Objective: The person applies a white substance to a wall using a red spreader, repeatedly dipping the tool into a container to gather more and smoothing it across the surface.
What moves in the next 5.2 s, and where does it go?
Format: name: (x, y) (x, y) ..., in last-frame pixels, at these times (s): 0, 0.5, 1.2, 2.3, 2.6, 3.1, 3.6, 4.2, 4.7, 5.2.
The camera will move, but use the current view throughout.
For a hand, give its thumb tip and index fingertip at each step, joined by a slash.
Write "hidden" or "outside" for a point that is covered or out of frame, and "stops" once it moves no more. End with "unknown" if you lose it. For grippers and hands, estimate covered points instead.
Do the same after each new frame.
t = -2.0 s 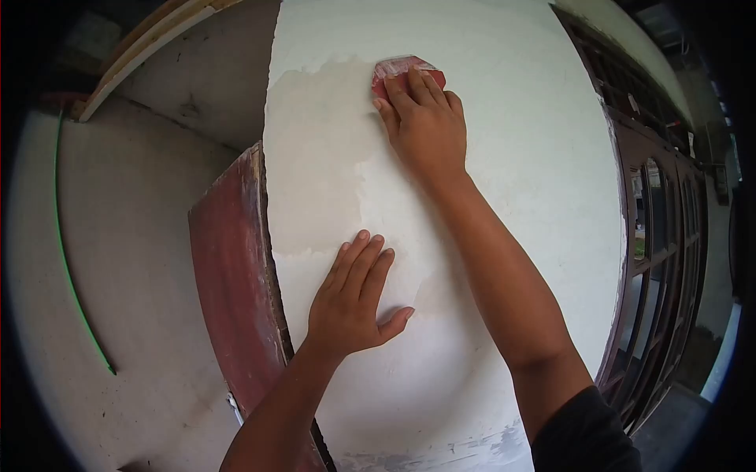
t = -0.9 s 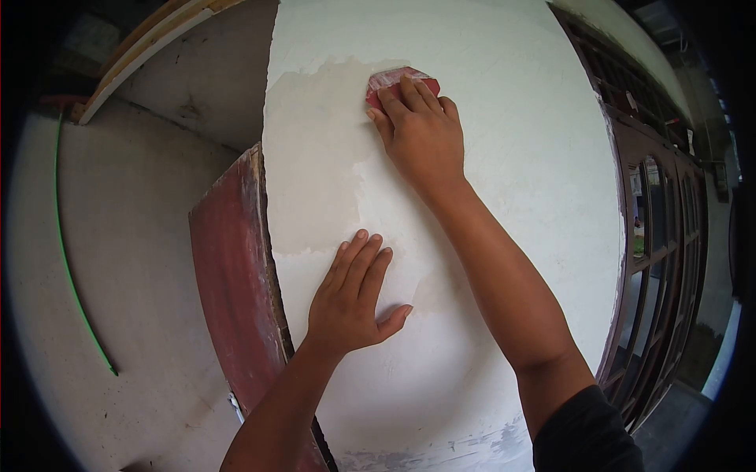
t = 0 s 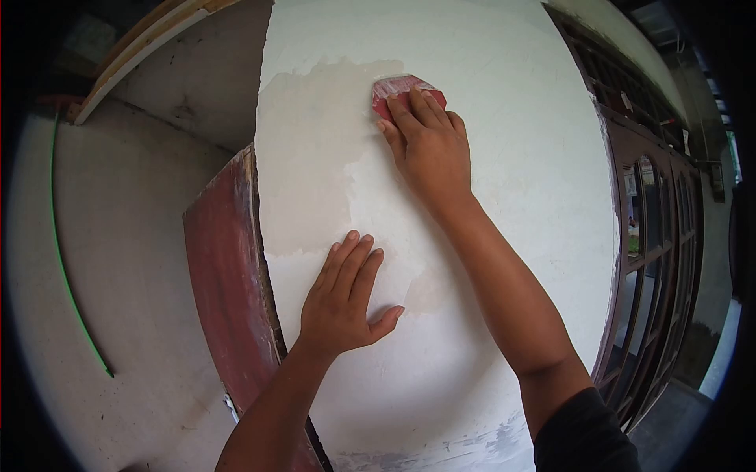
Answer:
red plastic spreader: (408, 98) (411, 94) (411, 97) (389, 82) (396, 82) (395, 81) (391, 82) (408, 117) (395, 114) (403, 121)
right hand: (381, 121)/(396, 101) (383, 118)/(399, 95) (379, 114)/(397, 96) (363, 104)/(378, 87) (369, 100)/(384, 88) (368, 99)/(382, 86) (363, 99)/(378, 84) (384, 144)/(397, 119) (369, 140)/(382, 116) (378, 149)/(391, 126)

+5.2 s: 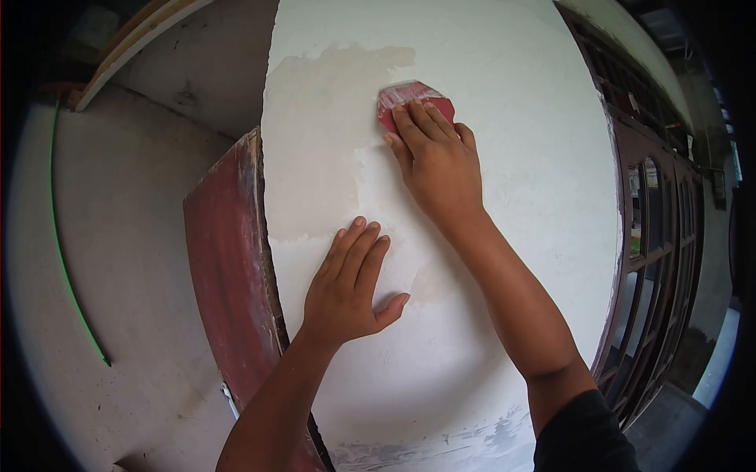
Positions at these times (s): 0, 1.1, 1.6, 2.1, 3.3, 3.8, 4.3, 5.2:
red plastic spreader: (415, 107) (409, 65) (407, 71) (404, 67) (450, 418) hidden hidden (383, 125)
right hand: (389, 135)/(402, 112) (383, 85)/(395, 69) (380, 86)/(394, 72) (379, 86)/(392, 70) (466, 434)/(467, 421) unknown

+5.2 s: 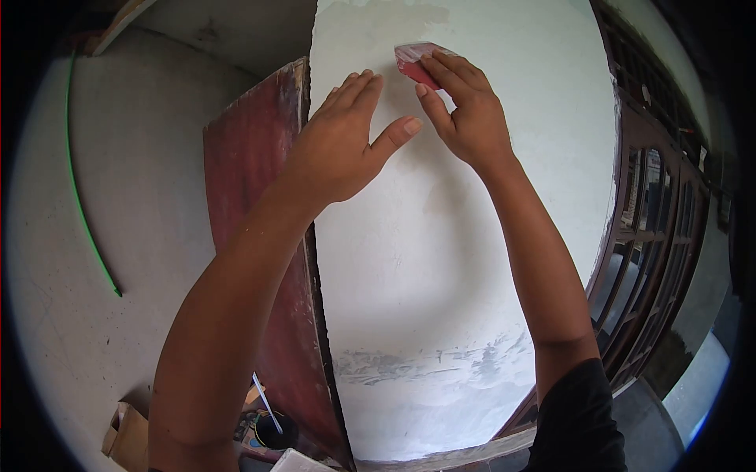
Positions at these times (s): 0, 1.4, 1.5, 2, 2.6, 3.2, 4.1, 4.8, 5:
red plastic spreader: (423, 66) outside outside outside outside outside outside (308, 463) (319, 452)
right hand: (418, 87)/(426, 60) (340, 471)/(338, 471) outside outside outside outside outside (330, 458)/(310, 453) (344, 452)/(326, 443)

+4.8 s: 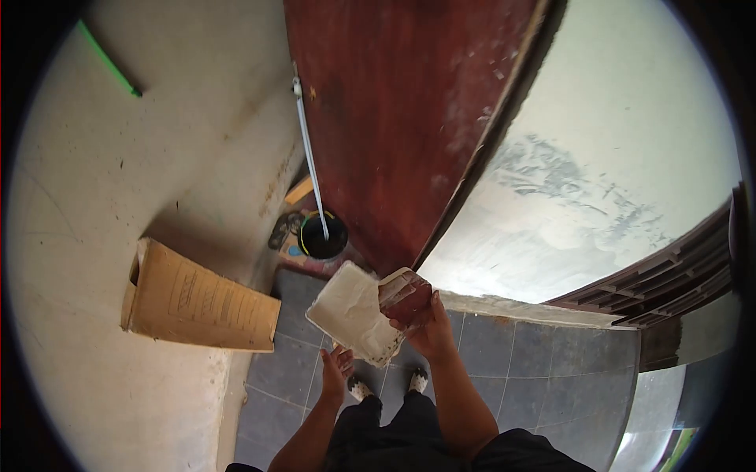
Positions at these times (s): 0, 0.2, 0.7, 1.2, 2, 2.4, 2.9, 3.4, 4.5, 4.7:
red plastic spreader: (405, 297) (442, 286) hidden hidden hidden hidden hidden hidden hidden hidden
left hand: (321, 349)/(341, 347) (334, 312)/(356, 300) unknown
right hand: (440, 292)/(410, 282) (478, 289)/(452, 272) unknown

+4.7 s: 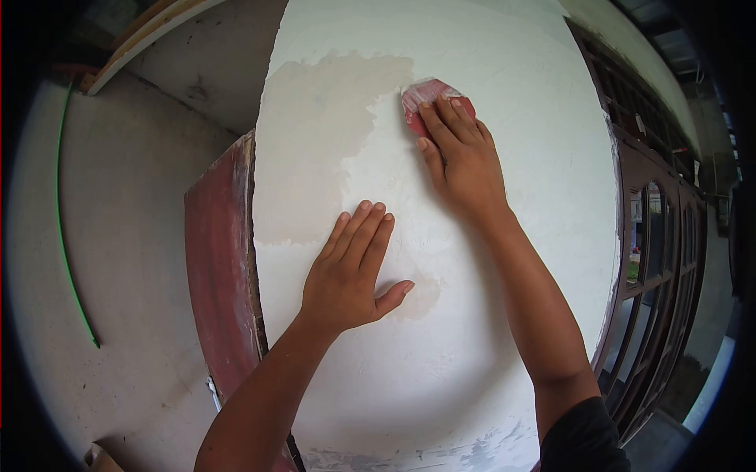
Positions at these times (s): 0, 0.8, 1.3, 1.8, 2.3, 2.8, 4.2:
red plastic spreader: (437, 107) (416, 93) (409, 98) (401, 87) (418, 85) (421, 86) (432, 103)
right hand: (420, 133)/(424, 103) (405, 120)/(406, 92) (398, 127)/(401, 98) (391, 114)/(392, 85) (407, 111)/(409, 83) (410, 113)/(411, 84) (419, 129)/(423, 97)

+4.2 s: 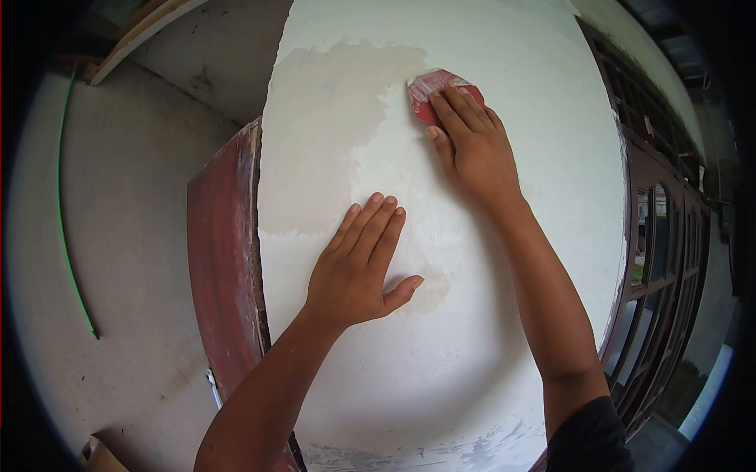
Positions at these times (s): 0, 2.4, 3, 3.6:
red plastic spreader: (445, 99) (395, 88) (406, 73) (440, 84)
right hand: (431, 124)/(436, 93) (391, 118)/(390, 85) (395, 101)/(395, 72) (428, 109)/(430, 80)

